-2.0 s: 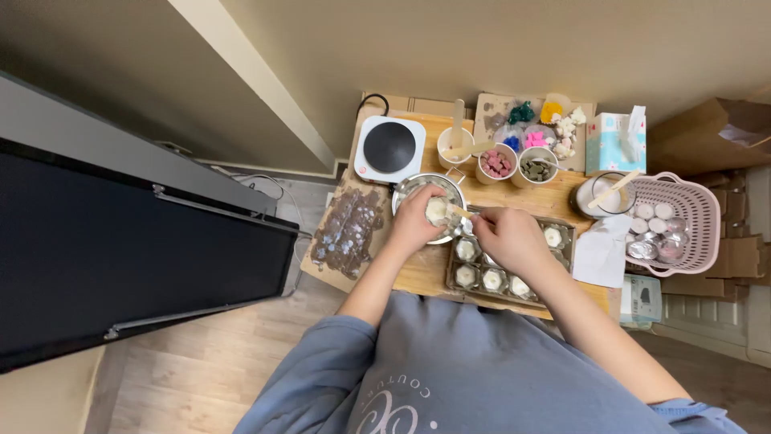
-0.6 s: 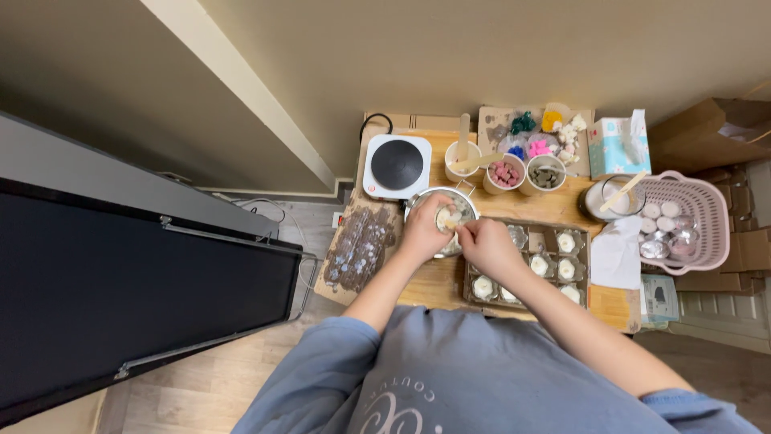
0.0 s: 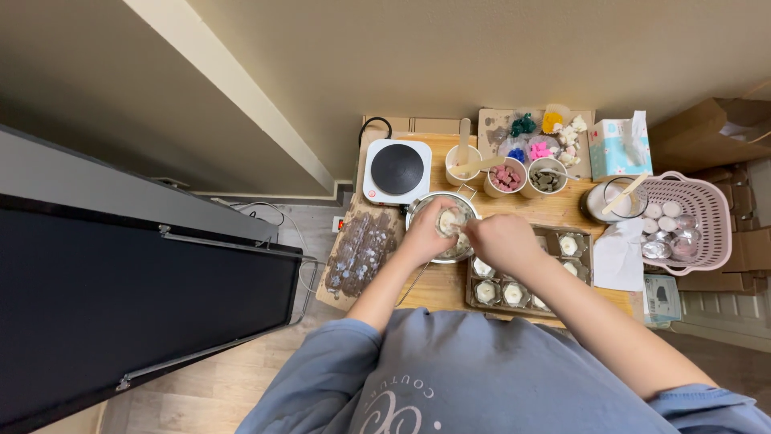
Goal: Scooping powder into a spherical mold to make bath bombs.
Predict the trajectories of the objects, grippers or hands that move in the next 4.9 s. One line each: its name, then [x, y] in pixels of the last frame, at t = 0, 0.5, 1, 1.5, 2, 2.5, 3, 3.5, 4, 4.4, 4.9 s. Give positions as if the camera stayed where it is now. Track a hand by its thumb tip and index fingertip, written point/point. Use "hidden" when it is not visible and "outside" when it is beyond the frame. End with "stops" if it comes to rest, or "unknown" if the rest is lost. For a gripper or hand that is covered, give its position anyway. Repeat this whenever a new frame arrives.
left hand: [457, 235]/[452, 209] [458, 230]/[452, 196] [459, 224]/[458, 207] [458, 226]/[449, 197] [456, 223]/[456, 192] [454, 222]/[449, 200] [450, 220]/[447, 197] [454, 225]/[454, 190] [463, 220]/[458, 188] [455, 219]/[451, 196] [451, 219]/[445, 197]
right hand: [466, 234]/[477, 236] [472, 227]/[485, 234] [469, 226]/[472, 229] [463, 218]/[467, 223] [467, 221]/[475, 228] [458, 225]/[463, 231] [453, 226]/[464, 235] [467, 219]/[480, 223] [475, 217]/[485, 223] [471, 221]/[475, 233] [460, 223]/[463, 238]

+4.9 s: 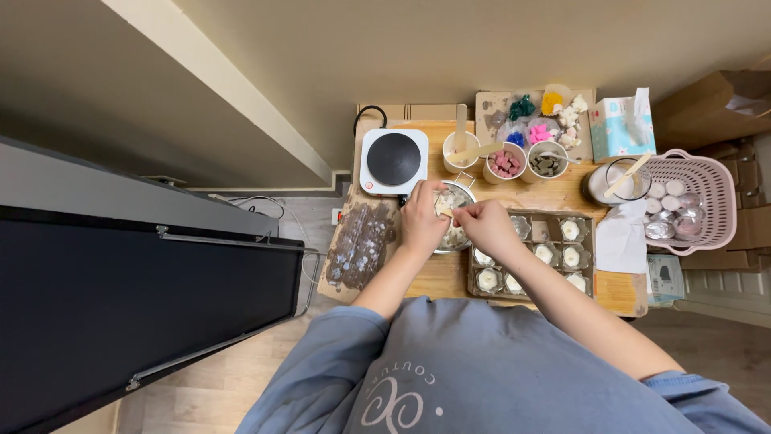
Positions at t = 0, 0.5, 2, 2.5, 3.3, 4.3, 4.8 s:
flat wooden stick: [449, 213] [453, 208] [460, 202] [455, 206] [455, 208] [458, 204] [465, 196]
left hand: [446, 208]/[439, 186] [450, 208]/[444, 185] [442, 217]/[445, 185] [439, 215]/[447, 191] [443, 213]/[453, 188] [456, 208]/[457, 186] [456, 211]/[464, 189]
right hand: [456, 212]/[459, 227] [453, 214]/[466, 223] [467, 206]/[477, 212] [459, 212]/[471, 219] [458, 218]/[468, 221] [463, 214]/[471, 216] [472, 200]/[478, 208]

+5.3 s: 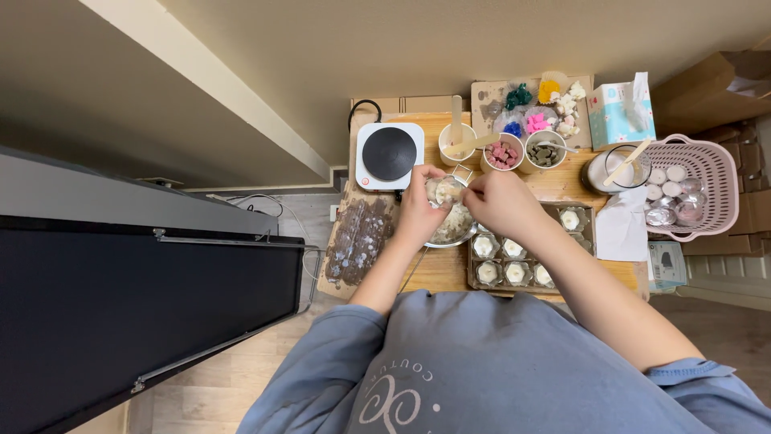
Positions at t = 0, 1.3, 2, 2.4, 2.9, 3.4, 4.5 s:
flat wooden stick: [457, 192] [444, 199] [460, 194] [463, 198] [456, 197] [458, 197] [459, 210]
left hand: [451, 200]/[435, 172] [449, 198]/[430, 177] [450, 197]/[436, 172] [456, 202]/[453, 176] [454, 196]/[446, 177] [458, 198]/[449, 175] [420, 222]/[425, 203]
right hand: [465, 195]/[469, 197] [452, 200]/[454, 213] [467, 204]/[480, 210] [472, 203]/[485, 213] [461, 199]/[468, 208] [467, 209]/[467, 207] [472, 216]/[471, 211]

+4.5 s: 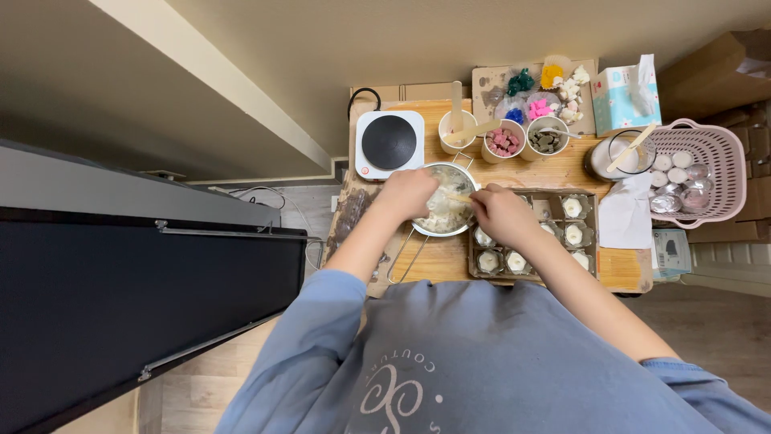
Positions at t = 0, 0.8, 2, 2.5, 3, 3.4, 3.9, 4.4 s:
flat wooden stick: [460, 199] [455, 193] [449, 203] [448, 198] [450, 182] [450, 192] [449, 190] [451, 184]
left hand: [421, 212]/[426, 193] [435, 202]/[434, 168] [434, 201]/[445, 181] [437, 196]/[440, 175] [441, 184]/[433, 162] [449, 190]/[442, 171] [447, 199]/[441, 174] [445, 196]/[437, 170]
right hand: [474, 205]/[472, 200] [471, 200]/[471, 197] [455, 204]/[460, 221] [450, 200]/[458, 210] [457, 188]/[471, 196] [464, 201]/[468, 204] [455, 193]/[464, 203] [458, 192]/[472, 197]

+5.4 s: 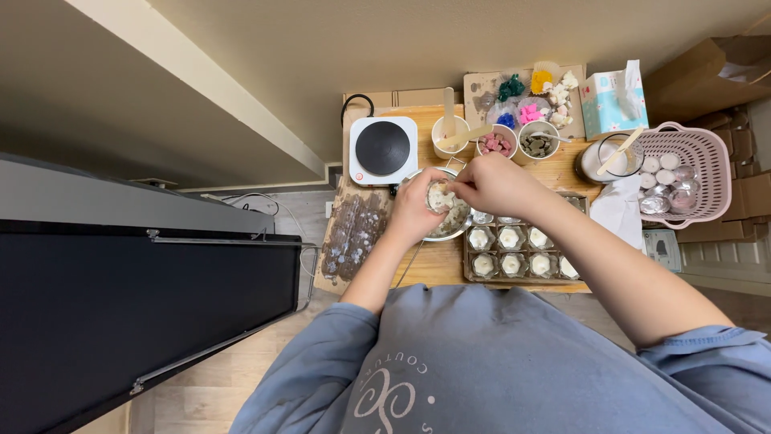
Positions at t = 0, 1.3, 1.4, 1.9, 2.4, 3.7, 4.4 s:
small glass jar of white material: [441, 197] [435, 182] [435, 180] [433, 176] [435, 182] [438, 183] [433, 170]
flat wooden stick: [448, 187] [442, 182] [444, 181] [439, 179] [438, 191] [448, 184] [445, 161]
left hand: [450, 203]/[443, 179] [446, 184]/[431, 164] [446, 181]/[432, 161] [443, 178]/[426, 159] [440, 186]/[427, 163] [437, 192]/[431, 164] [441, 184]/[432, 147]
right hand: [453, 192]/[464, 192] [452, 195]/[464, 200] [452, 193]/[464, 199] [452, 195]/[458, 195] [453, 208]/[458, 204] [458, 191]/[464, 194] [454, 165]/[460, 168]

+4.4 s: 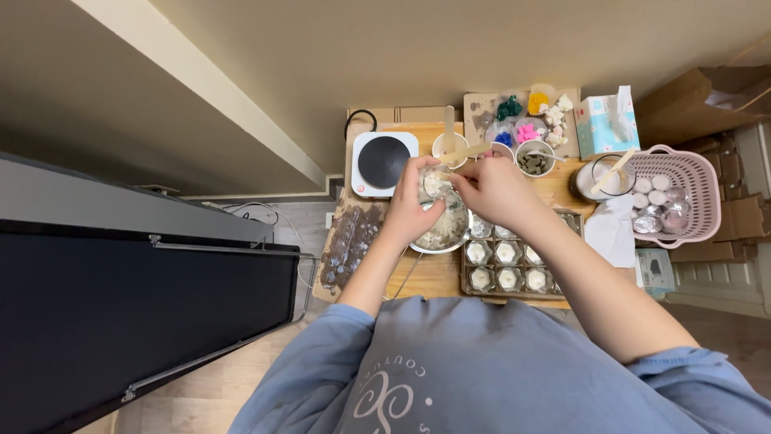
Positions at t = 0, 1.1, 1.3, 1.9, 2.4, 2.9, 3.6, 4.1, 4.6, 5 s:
small glass jar of white material: [434, 183] [441, 197] [441, 200] [432, 187] [435, 195] [437, 197] [440, 204] [440, 199] [445, 211] [435, 199]
flat wooden stick: [446, 175] [445, 205] [444, 209] [438, 190] [446, 204] [446, 197] [442, 218] [443, 210] [447, 223] [442, 211]
left hand: [441, 197]/[433, 162] [427, 200]/[444, 182] [427, 204]/[442, 186] [443, 189]/[435, 167] [450, 201]/[442, 177] [449, 206]/[446, 182] [455, 213]/[452, 190] [451, 206]/[451, 183] [458, 219]/[459, 198] [452, 206]/[446, 183]
right hand: [454, 179]/[459, 183] [456, 207]/[457, 208] [449, 206]/[451, 213] [447, 195]/[445, 198] [459, 214]/[467, 211] [458, 210]/[468, 207] [458, 232]/[457, 228] [458, 222]/[463, 223] [473, 234]/[479, 232] [461, 220]/[464, 220]

